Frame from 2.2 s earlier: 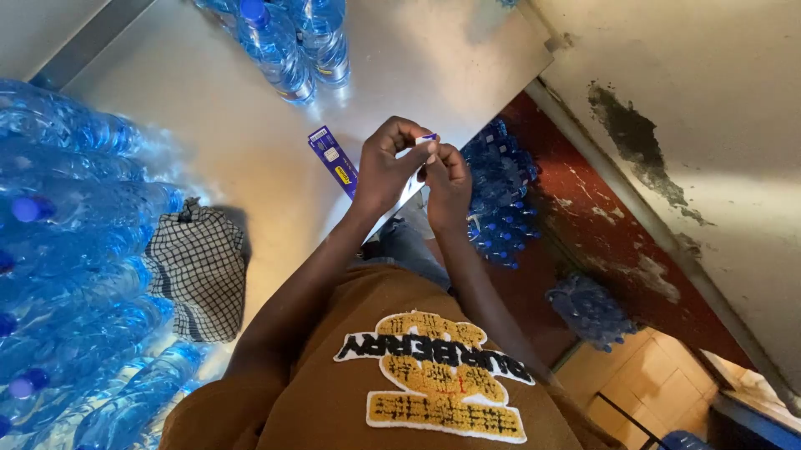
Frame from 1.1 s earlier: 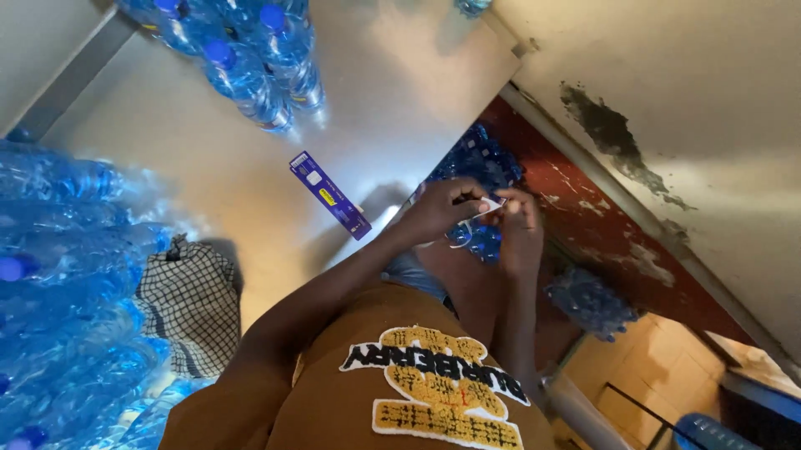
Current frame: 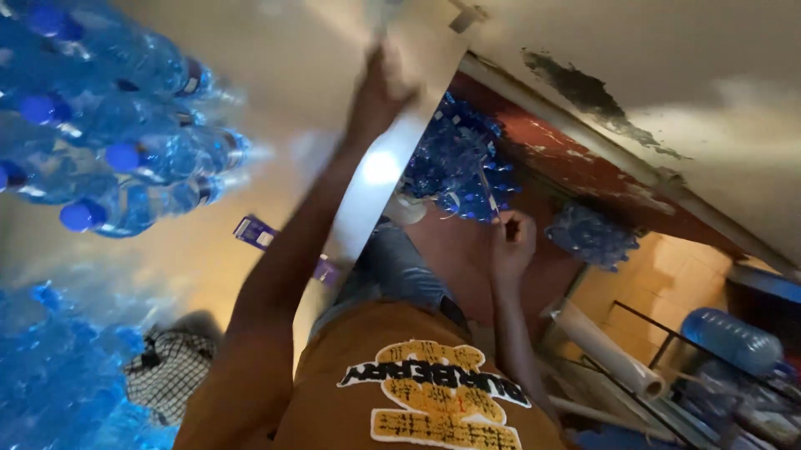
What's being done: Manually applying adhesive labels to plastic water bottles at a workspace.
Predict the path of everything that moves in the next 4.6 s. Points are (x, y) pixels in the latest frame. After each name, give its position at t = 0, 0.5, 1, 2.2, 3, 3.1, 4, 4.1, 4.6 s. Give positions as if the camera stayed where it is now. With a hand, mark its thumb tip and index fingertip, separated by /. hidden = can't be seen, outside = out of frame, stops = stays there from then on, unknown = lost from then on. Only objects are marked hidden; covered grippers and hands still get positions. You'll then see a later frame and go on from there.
checkered cloth: (169, 373) (169, 373) (169, 373) (169, 373) (169, 373) (169, 373) (169, 373) (169, 373) (186, 399)
purple adhesive label: (489, 195) (424, 241) (334, 215) (323, 214) (306, 226) (305, 220) (271, 190) (238, 156) hidden
blue-capped plastic water bottle: (386, 15) (380, 46) (321, 161) (305, 173) (300, 190) (298, 181) (279, 131) (241, 117) (174, 101)
left hand: (422, 89)/(383, 41) (398, 21)/outside (345, 197)/(318, 181) (305, 204)/(307, 206) (287, 219)/(286, 216) (288, 217)/(282, 212) (262, 212)/(244, 196) (260, 226)/(224, 222) (211, 322)/(149, 336)
right hand: (501, 220)/(504, 217) (463, 222)/(470, 216) (371, 199)/(377, 187) (342, 195)/(342, 182) (307, 173)/(299, 165) (279, 161)/(291, 154) (271, 149)/(290, 91) (230, 137)/(249, 74) (232, 149)/(241, 78)

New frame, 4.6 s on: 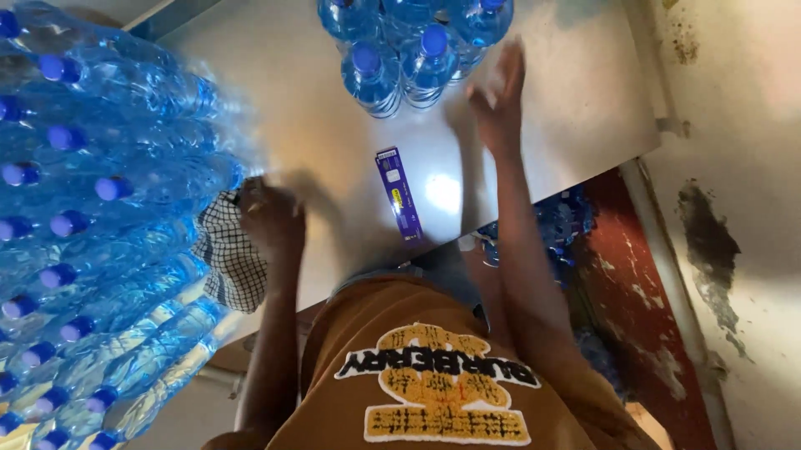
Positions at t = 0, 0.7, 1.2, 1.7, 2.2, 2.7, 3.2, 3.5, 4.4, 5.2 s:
checkered cloth: (233, 250) (554, 133) (480, 107) (525, 38) (578, 62) (445, 190) (286, 246) (276, 259) (284, 242) (284, 242)
stack of purple labels: (399, 194) (397, 196) (395, 183) (394, 190) (393, 183) (392, 181) (390, 189) (390, 183) (397, 193) (415, 207)
purple adhesive label: hidden hidden hidden hidden hidden hidden hidden hidden (400, 190) (481, 233)
left hand: (303, 205)/(257, 180) (417, 204)/(398, 161) (417, 226)/(413, 191) (418, 235)/(410, 192) (415, 229)/(410, 188) (444, 227)/(426, 180) (295, 256)/(269, 232) (317, 241)/(301, 216) (383, 178)/(380, 179) (493, 253)/(499, 219)
right hand: (465, 88)/(517, 43) (525, 173)/(546, 149) (454, 121)/(472, 90) (508, 46)/(520, 11) (550, 66)/(586, 38) (459, 182)/(474, 159) (399, 191)/(435, 160) (386, 218)/(421, 190) (416, 184)/(432, 172) (491, 240)/(479, 243)

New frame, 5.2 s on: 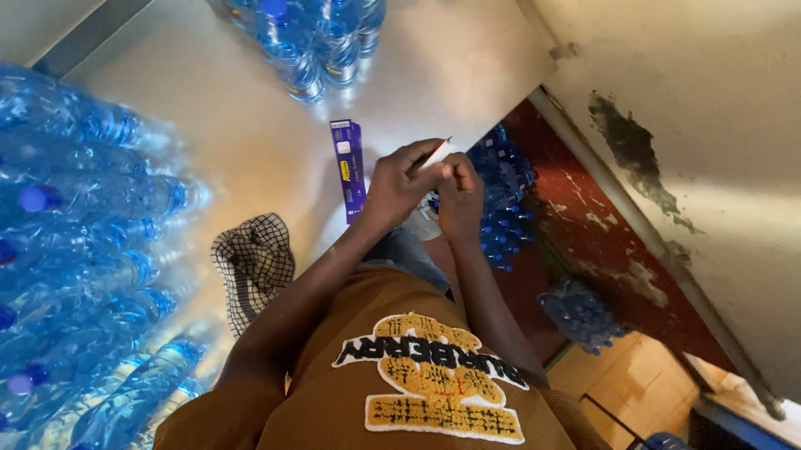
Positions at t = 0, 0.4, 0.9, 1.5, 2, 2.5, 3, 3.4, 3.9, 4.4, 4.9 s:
purple adhesive label: (434, 156) (521, 192) (511, 265) (472, 240) (466, 214) (470, 221) (451, 69) (506, 148) (485, 189) (427, 153) (423, 138)
blue-capped plastic water bottle: hidden hidden hidden hidden hidden hidden hidden hidden outside (426, 83) (430, 84)
left hand: (449, 165)/(445, 137) (474, 165)/(460, 173) (516, 239)/(517, 225) (489, 255)/(489, 216) (482, 225)/(478, 212) (477, 209)/(474, 211) (470, 135)/(467, 121) (496, 137)/(473, 89) outside (432, 101)/(410, 105) (410, 122)/(406, 126)
right hand: (445, 161)/(436, 172) (558, 204)/(562, 206) (540, 266)/(538, 261) (489, 218)/(484, 220) (475, 215)/(481, 206) (476, 219)/(479, 208) (478, 245)/(478, 245) (527, 188)/(533, 190) (539, 185)/(539, 183) (473, 140)/(475, 140) (461, 127)/(464, 128)

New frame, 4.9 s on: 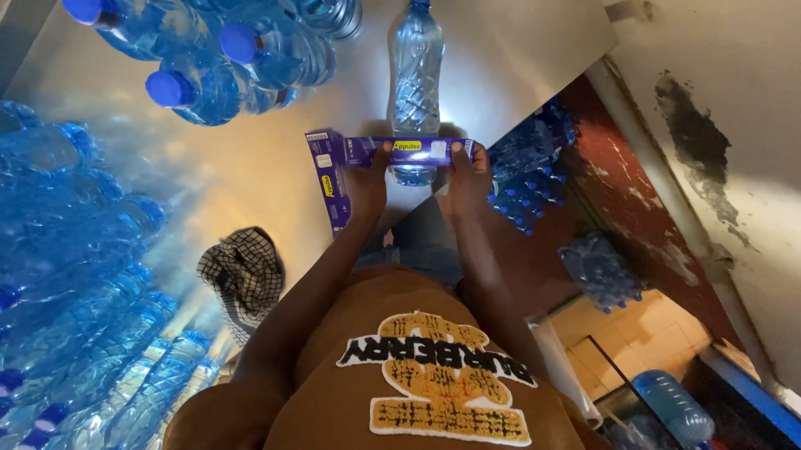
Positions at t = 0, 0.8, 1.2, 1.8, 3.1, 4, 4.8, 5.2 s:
purple adhesive label: (409, 151) (396, 147) (382, 151) (397, 160) (364, 85) (364, 85) hidden hidden
blue-capped plastic water bottle: (416, 90) (399, 94) (384, 98) (416, 103) (370, 73) stops
purple adhesive label: hidden hidden hidden hidden (346, 179) (393, 204) (504, 268) (432, 216)
left hand: (388, 143)/(384, 145) (380, 134)/(384, 140) (366, 133)/(374, 140) (361, 146)/(349, 132) (326, 138)/(316, 131) (376, 191)/(370, 191) (512, 269)/(516, 255) (436, 170)/(444, 162)
right hand: (456, 143)/(461, 141) (428, 131)/(425, 127) (397, 174)/(391, 130) (444, 85)/(413, 72) (372, 135)/(402, 107) (420, 194)/(421, 192) (526, 269)/(513, 257) (497, 236)/(494, 237)

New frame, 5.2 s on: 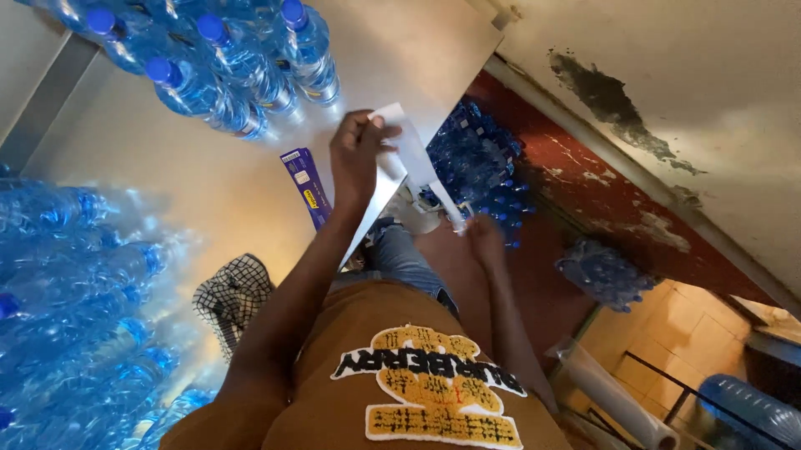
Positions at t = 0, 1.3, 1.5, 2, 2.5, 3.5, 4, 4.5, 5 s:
purple adhesive label: (390, 169) (447, 172) (471, 154) (379, 172) (378, 173) (363, 179) (361, 183) (363, 163) (341, 150)
blue-capped plastic water bottle: hidden hidden (414, 96) (377, 125) (373, 131) (364, 146) (373, 145) (395, 104) (333, 129)
right hand: (475, 232)/(474, 236) (503, 164)/(506, 160) (496, 151)/(498, 141) (427, 163)/(426, 166) (422, 167)/(420, 171) (384, 173)/(382, 163) (386, 106)/(360, 119) (407, 98)/(379, 98) (311, 153)/(333, 97)

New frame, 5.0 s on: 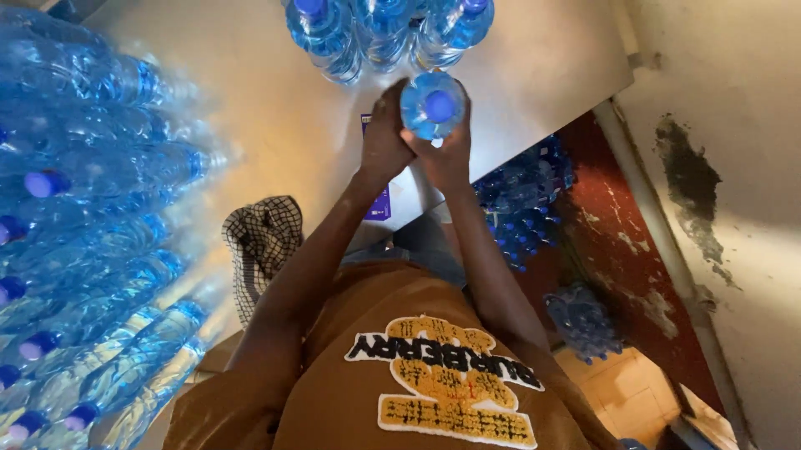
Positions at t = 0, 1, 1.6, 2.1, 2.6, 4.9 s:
stack of purple labels: (376, 181) (385, 165) (378, 150) stops
purple adhesive label: (434, 136) (400, 91) (400, 91) (400, 91) (400, 91) hidden
blue-capped plastic water bottle: (433, 110) (414, 51) stops
purple adhesive label: hidden (389, 166) (423, 168) (443, 168) (667, 262) (552, 212)
left hand: (435, 131)/(409, 78) (351, 117)/(327, 98) (424, 140)/(428, 138) (465, 163)/(456, 151) (473, 196)/(464, 197) outside
right hand: (405, 130)/(453, 80) (392, 139)/(390, 131) (442, 161)/(433, 150) (456, 165)/(452, 170) (722, 297)/(714, 291) (596, 227)/(610, 230)

